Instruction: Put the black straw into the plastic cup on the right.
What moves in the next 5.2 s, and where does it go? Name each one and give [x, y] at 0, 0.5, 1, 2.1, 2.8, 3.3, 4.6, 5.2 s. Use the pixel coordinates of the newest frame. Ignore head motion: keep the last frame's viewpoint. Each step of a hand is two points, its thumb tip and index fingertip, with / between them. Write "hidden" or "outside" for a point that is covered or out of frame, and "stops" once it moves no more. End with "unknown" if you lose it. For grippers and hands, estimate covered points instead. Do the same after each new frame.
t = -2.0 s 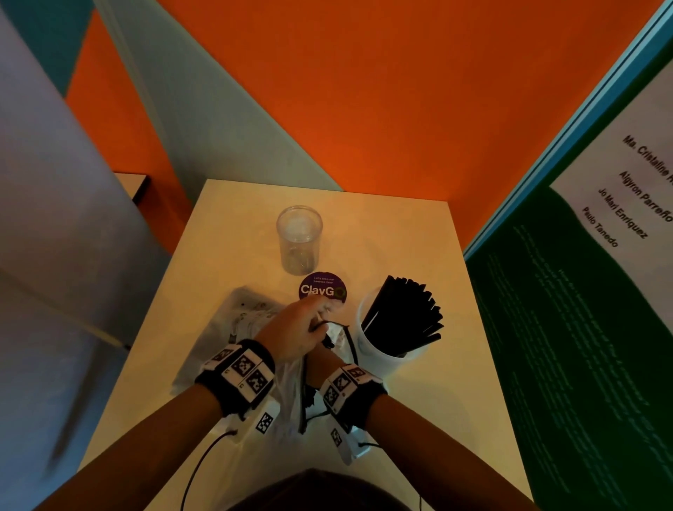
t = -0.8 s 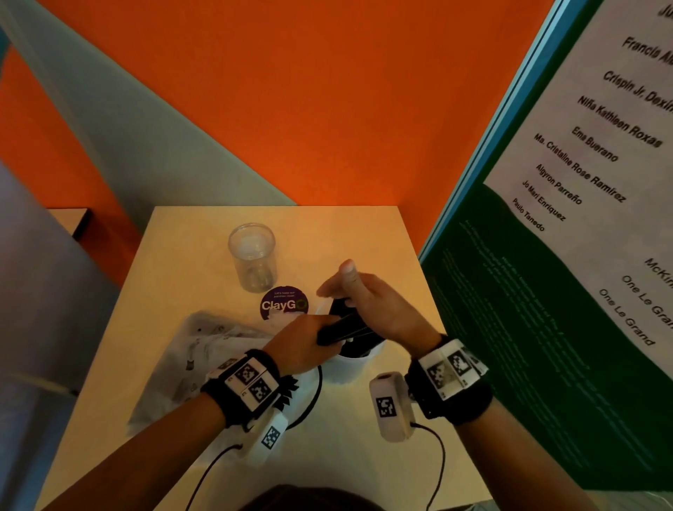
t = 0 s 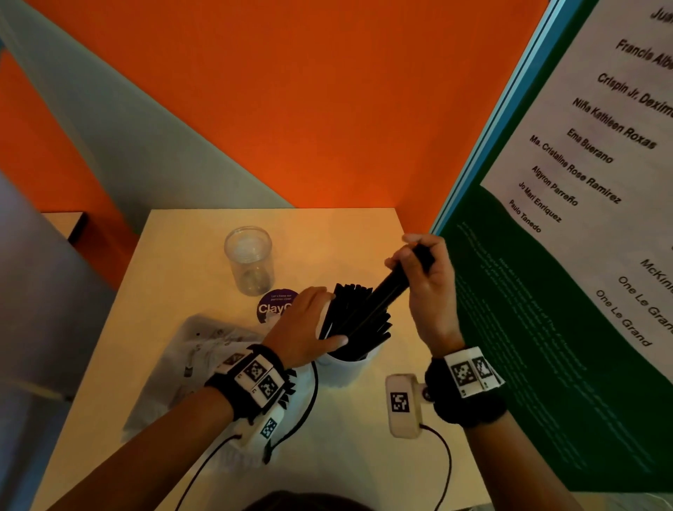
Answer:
clear plastic zip bag: [200, 369] [200, 369] [200, 369] [200, 369] [230, 391] [203, 370] stops
small bunch of black straws: hidden hidden hidden hidden hidden hidden [290, 375] [336, 325]
left hand: [346, 336]/[334, 292] [355, 352]/[326, 280] [358, 354]/[354, 285] [353, 318]/[332, 270] [283, 360]/[281, 312] [275, 355]/[281, 327] [293, 387]/[311, 338] [343, 333]/[345, 327]
right hand: [405, 250]/[404, 240] [377, 343]/[402, 295] [341, 333]/[362, 285] [355, 296]/[366, 273] [307, 384]/[303, 388] [267, 377]/[263, 380] [304, 384]/[310, 383] [325, 287]/[320, 282]

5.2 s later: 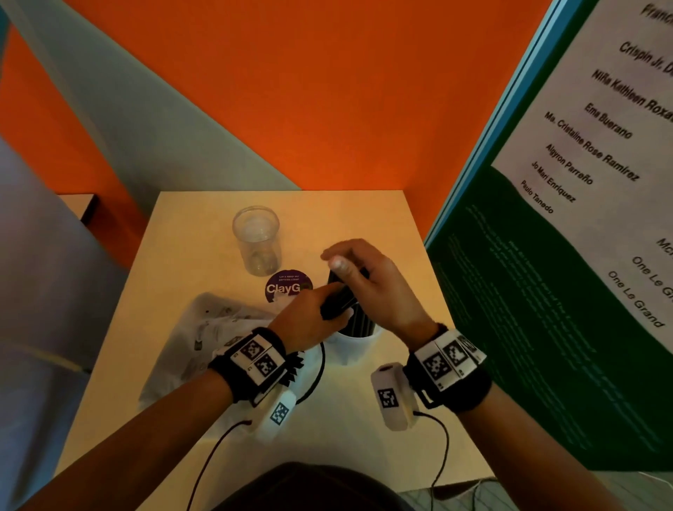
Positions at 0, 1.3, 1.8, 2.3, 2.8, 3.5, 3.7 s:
clear plastic zip bag: [210, 348] [210, 348] [207, 340] [198, 336] [194, 337] [212, 339] [212, 339]
small bunch of black straws: hidden hidden hidden hidden hidden [337, 319] [344, 282]
left hand: [350, 308]/[351, 302] [306, 343]/[306, 303] [286, 327]/[292, 310] [287, 327]/[293, 317] [289, 328]/[294, 318] [341, 334]/[346, 310] [346, 299]/[353, 299]
right hand: [332, 258]/[327, 255] [354, 298]/[338, 296] [273, 353]/[276, 363] [273, 347]/[274, 351] [273, 351]/[276, 354] [352, 314]/[359, 311] [338, 268]/[354, 204]

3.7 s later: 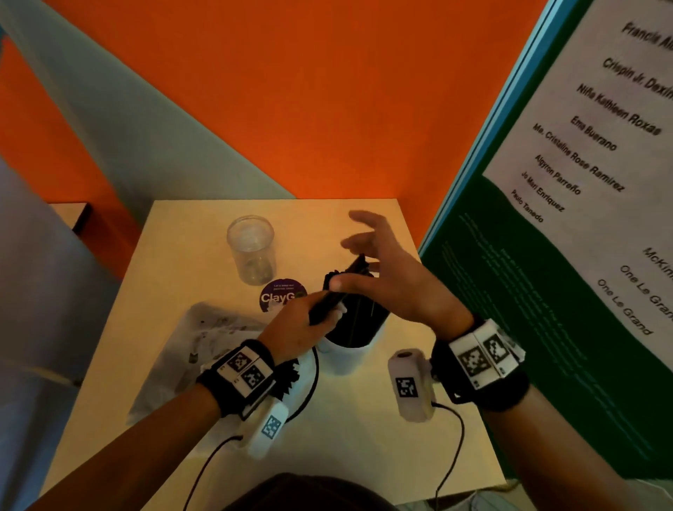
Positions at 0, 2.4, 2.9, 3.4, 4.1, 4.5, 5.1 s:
small bunch of black straws: hidden hidden hidden hidden [326, 321] [356, 261] hidden
left hand: [338, 310]/[345, 310] [279, 337]/[287, 315] [281, 338]/[291, 318] [278, 342]/[286, 320] [329, 333]/[331, 326] [363, 295]/[359, 288] [342, 330]/[311, 270]
right hand: [329, 281]/[345, 217] [265, 375]/[269, 360] [267, 369]/[271, 360] [270, 385]/[277, 381] [315, 306]/[319, 278] [339, 251]/[347, 233] [372, 303]/[385, 274]

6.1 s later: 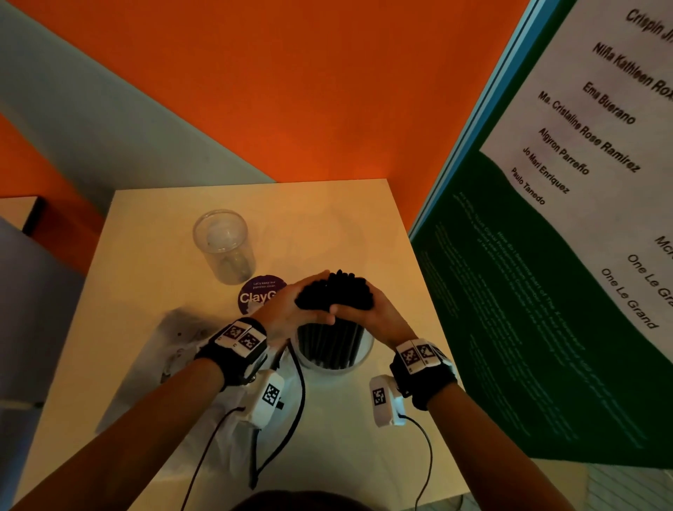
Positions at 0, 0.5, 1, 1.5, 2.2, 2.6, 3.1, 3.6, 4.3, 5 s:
clear plastic zip bag: [181, 363] [181, 363] [170, 402] [155, 409] [156, 416] [156, 400] [156, 400] [156, 400] [156, 400] [137, 403]
large bundle of black straws: [333, 316] [322, 334] stops
small bunch of black straws: hidden hidden hidden hidden [275, 393] [317, 371] [298, 344] [354, 306] hidden hidden
left hand: [337, 320]/[334, 277] [290, 349]/[274, 297] [264, 389]/[265, 358] [249, 390]/[251, 355] [285, 420]/[289, 357] [311, 372]/[310, 363] [313, 347]/[316, 349] [300, 359]/[294, 311] [281, 388]/[280, 344] [253, 365]/[261, 341]
right hand: [330, 308]/[338, 286] [368, 368]/[369, 352] [251, 408]/[254, 412] [250, 393]/[253, 394] [293, 395]/[306, 409] [291, 364]/[329, 366] [299, 301]/[287, 295] [372, 269]/[387, 233] [362, 314]/[358, 298] unknown

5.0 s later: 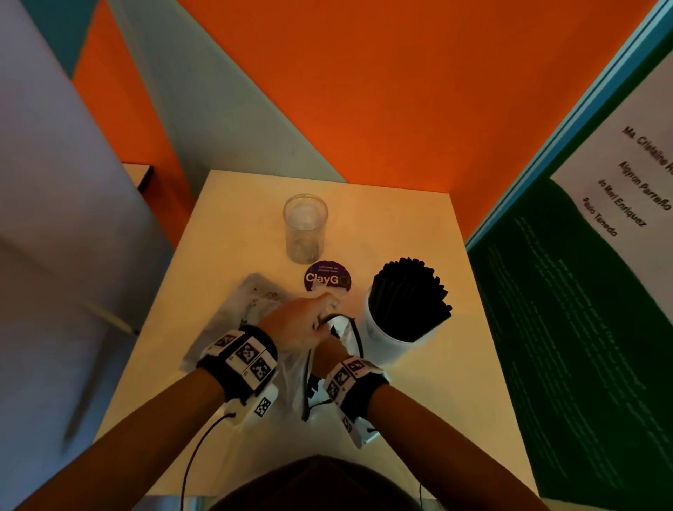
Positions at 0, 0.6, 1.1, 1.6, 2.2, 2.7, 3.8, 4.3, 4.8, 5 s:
clear plastic zip bag: [252, 327] [255, 320] [259, 325] [269, 335] [269, 335] [269, 335] [256, 325] [246, 324] [250, 326] [253, 330]
small bunch of black straws: hidden hidden hidden [409, 347] [411, 296] [458, 271] hidden hidden hidden hidden
left hand: [332, 325]/[340, 306] [333, 324]/[340, 309] [336, 330]/[345, 315] [393, 351]/[398, 346] [406, 317]/[406, 318] [372, 335]/[378, 306] [329, 326]/[337, 301] [324, 318]/[336, 295] [326, 320]/[337, 294] [344, 344]/[354, 309]

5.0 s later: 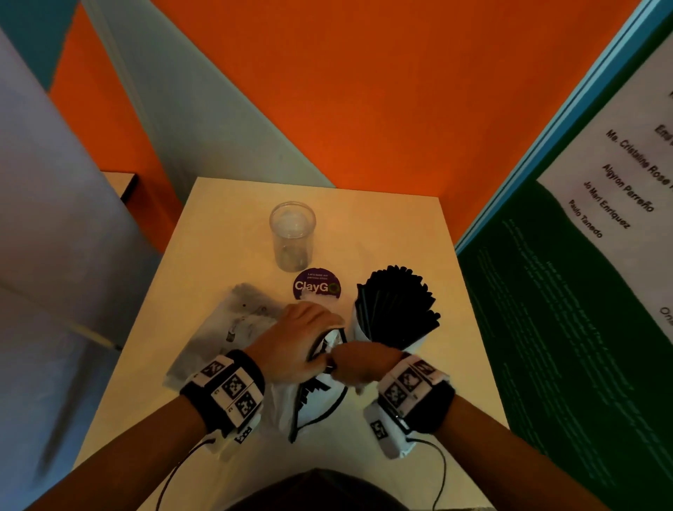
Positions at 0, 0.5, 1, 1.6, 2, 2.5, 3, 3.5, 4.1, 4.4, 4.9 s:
small bunch of black straws: [328, 365] [382, 322] [416, 286] hidden hidden hidden hidden hidden hidden hidden hidden
left hand: [332, 356]/[342, 320] [376, 329]/[381, 323] [415, 312]/[406, 274] [378, 337]/[355, 268] [392, 335]/[388, 267] [397, 324]/[400, 276] [386, 334]/[388, 273] [353, 363]/[340, 310] [305, 347]/[315, 324] [299, 348]/[310, 326] [305, 345]/[318, 325]
right hand: [339, 370]/[345, 384] [389, 275]/[383, 277] [429, 270]/[433, 255] [429, 313]/[452, 279] [391, 334]/[419, 270] [392, 323]/[399, 284] [394, 334]/[405, 281] [393, 420]/[391, 408] [289, 370]/[292, 353] [288, 371]/[291, 352] [288, 364]/[293, 354]

